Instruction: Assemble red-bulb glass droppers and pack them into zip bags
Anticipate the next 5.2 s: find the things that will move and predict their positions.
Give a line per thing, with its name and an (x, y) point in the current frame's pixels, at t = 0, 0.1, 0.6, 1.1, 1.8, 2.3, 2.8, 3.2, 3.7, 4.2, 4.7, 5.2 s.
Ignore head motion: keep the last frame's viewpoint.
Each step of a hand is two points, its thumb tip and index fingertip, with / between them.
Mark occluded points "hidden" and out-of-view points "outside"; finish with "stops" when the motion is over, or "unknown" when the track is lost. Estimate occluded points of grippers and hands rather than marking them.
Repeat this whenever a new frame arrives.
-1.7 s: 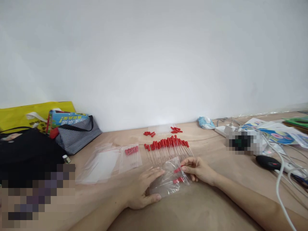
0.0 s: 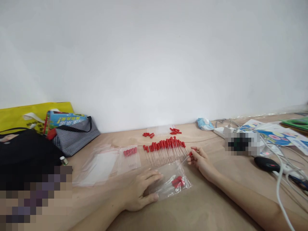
red-bulb glass dropper: (184, 161) (180, 164) (171, 177) hidden hidden hidden hidden hidden hidden hidden hidden hidden
red-bulb glass dropper: (187, 151) (187, 151) (187, 151) (187, 151) (195, 158) (179, 166) (170, 175) (170, 176) hidden hidden hidden hidden
red-bulb glass dropper: hidden hidden hidden hidden hidden hidden hidden hidden (184, 150) (185, 151) (192, 159) (190, 158)
left hand: (158, 198)/(165, 177) (159, 198)/(165, 176) (159, 197)/(166, 177) (158, 195)/(165, 184) (157, 195)/(165, 182) (156, 196)/(162, 175) (157, 196)/(163, 176) (158, 194)/(167, 183) (157, 195)/(164, 179) stops
right hand: (191, 149)/(192, 149) (187, 153)/(189, 153) (180, 173)/(180, 177) (187, 142)/(185, 142) (198, 144)/(197, 144) (188, 158)/(189, 159) (182, 170)/(179, 174) (180, 170)/(182, 175) (185, 142)/(183, 141) (182, 141)/(182, 142) (196, 145)/(193, 146) (196, 149)/(196, 150)

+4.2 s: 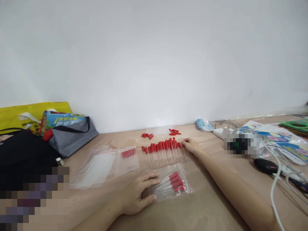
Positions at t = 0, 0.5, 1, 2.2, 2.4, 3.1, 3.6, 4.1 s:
red-bulb glass dropper: (184, 153) (191, 160) (189, 160) (170, 175) (169, 176) (166, 176) stops
left hand: (155, 199)/(162, 183) (155, 199)/(162, 182) (155, 200)/(161, 181) (155, 199)/(161, 178) (155, 199)/(161, 179) (155, 199)/(160, 179) (156, 199)/(162, 181) (155, 191)/(160, 178)
right hand: (181, 142)/(181, 144) (196, 146)/(193, 147) (195, 151)/(195, 151) (179, 173)/(178, 173) (178, 172)/(177, 174) (178, 174)/(179, 178) (177, 176)/(179, 180) (178, 174)/(177, 181)

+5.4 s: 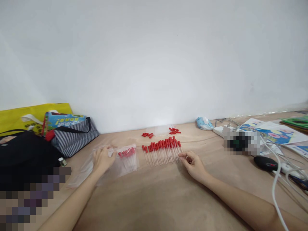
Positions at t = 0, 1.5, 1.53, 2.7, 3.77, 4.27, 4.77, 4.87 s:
clear zip bag: (96, 168) (164, 186) (164, 186) (170, 184) (167, 179) (168, 180) stops
red-bulb glass dropper: (182, 151) (190, 149) (191, 150) (175, 173) (166, 174) stops
left hand: (116, 152)/(112, 148) (155, 210)/(166, 190) (155, 212)/(166, 191) (164, 209)/(172, 189) (153, 195)/(164, 191) (153, 199)/(162, 183) (153, 200)/(160, 184) (153, 198)/(159, 181)
right hand: (181, 158)/(179, 157) (189, 139)/(190, 142) (190, 140)/(190, 142) (183, 174)/(181, 172) (180, 171)/(182, 175) (178, 138)/(176, 140) unknown

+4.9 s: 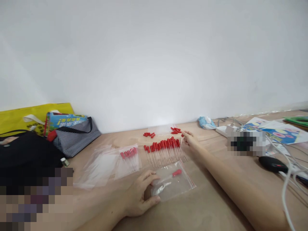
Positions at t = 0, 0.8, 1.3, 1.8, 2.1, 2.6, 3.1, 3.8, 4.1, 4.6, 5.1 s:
red-bulb glass dropper: (181, 145) (192, 161) (181, 174) (171, 178) stops
red-bulb glass dropper: hidden hidden hidden hidden hidden (175, 146) (182, 145) (186, 171) (178, 181) (172, 183) (173, 183)
left hand: (157, 199)/(162, 181) (158, 195)/(162, 177) (158, 195)/(162, 175) (158, 195)/(164, 176) (159, 195)/(169, 186) (159, 195)/(168, 187) (159, 195)/(169, 187) (158, 195)/(169, 187) (159, 196)/(166, 175) (159, 196)/(170, 188) (157, 196)/(165, 192)
right hand: (182, 131)/(183, 134) (196, 148)/(198, 151) (187, 174)/(188, 172) (180, 175)/(185, 177) (183, 154)/(184, 157) (171, 136)/(171, 138) (183, 130)/(182, 136) (194, 155)/(195, 160) (190, 178)/(191, 175) (183, 174)/(187, 172) (178, 139)/(179, 140)

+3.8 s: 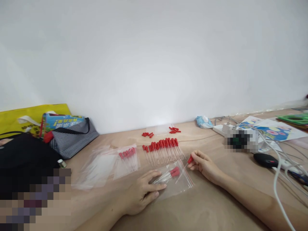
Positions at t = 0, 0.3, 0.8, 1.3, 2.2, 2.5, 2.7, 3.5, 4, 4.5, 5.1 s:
red-bulb glass dropper: (184, 169) (176, 179) (171, 181) (171, 181) (171, 181) (171, 181) (171, 181) (171, 181) (171, 181) (171, 181) hidden
red-bulb glass dropper: hidden hidden (180, 149) (181, 148) (193, 159) (191, 157) (187, 158) (193, 158) (190, 158) (182, 165) (171, 171)
left hand: (157, 194)/(167, 186) (158, 194)/(164, 173) (158, 194)/(168, 187) (156, 194)/(164, 190) (157, 195)/(166, 185) stops
right hand: (192, 153)/(193, 159) (188, 176)/(189, 173) (181, 172)/(185, 170) (177, 139)/(177, 140) (201, 144)/(200, 146) (198, 145)/(198, 147) (194, 148)/(194, 150) (201, 145)/(201, 148) (197, 147)/(198, 151) (189, 154)/(190, 159) (180, 165)/(182, 165)

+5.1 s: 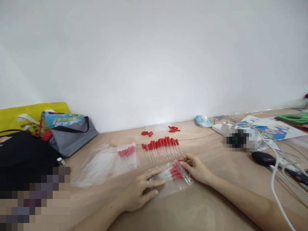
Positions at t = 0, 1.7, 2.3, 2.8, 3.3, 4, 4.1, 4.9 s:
red-bulb glass dropper: (180, 149) (180, 149) (180, 149) (185, 152) (193, 156) (189, 164) (186, 166) (171, 176)
left hand: (157, 193)/(166, 184) (157, 193)/(165, 182) (156, 193)/(166, 182) (157, 194)/(166, 187) (157, 193)/(167, 185) (157, 194)/(167, 178) stops

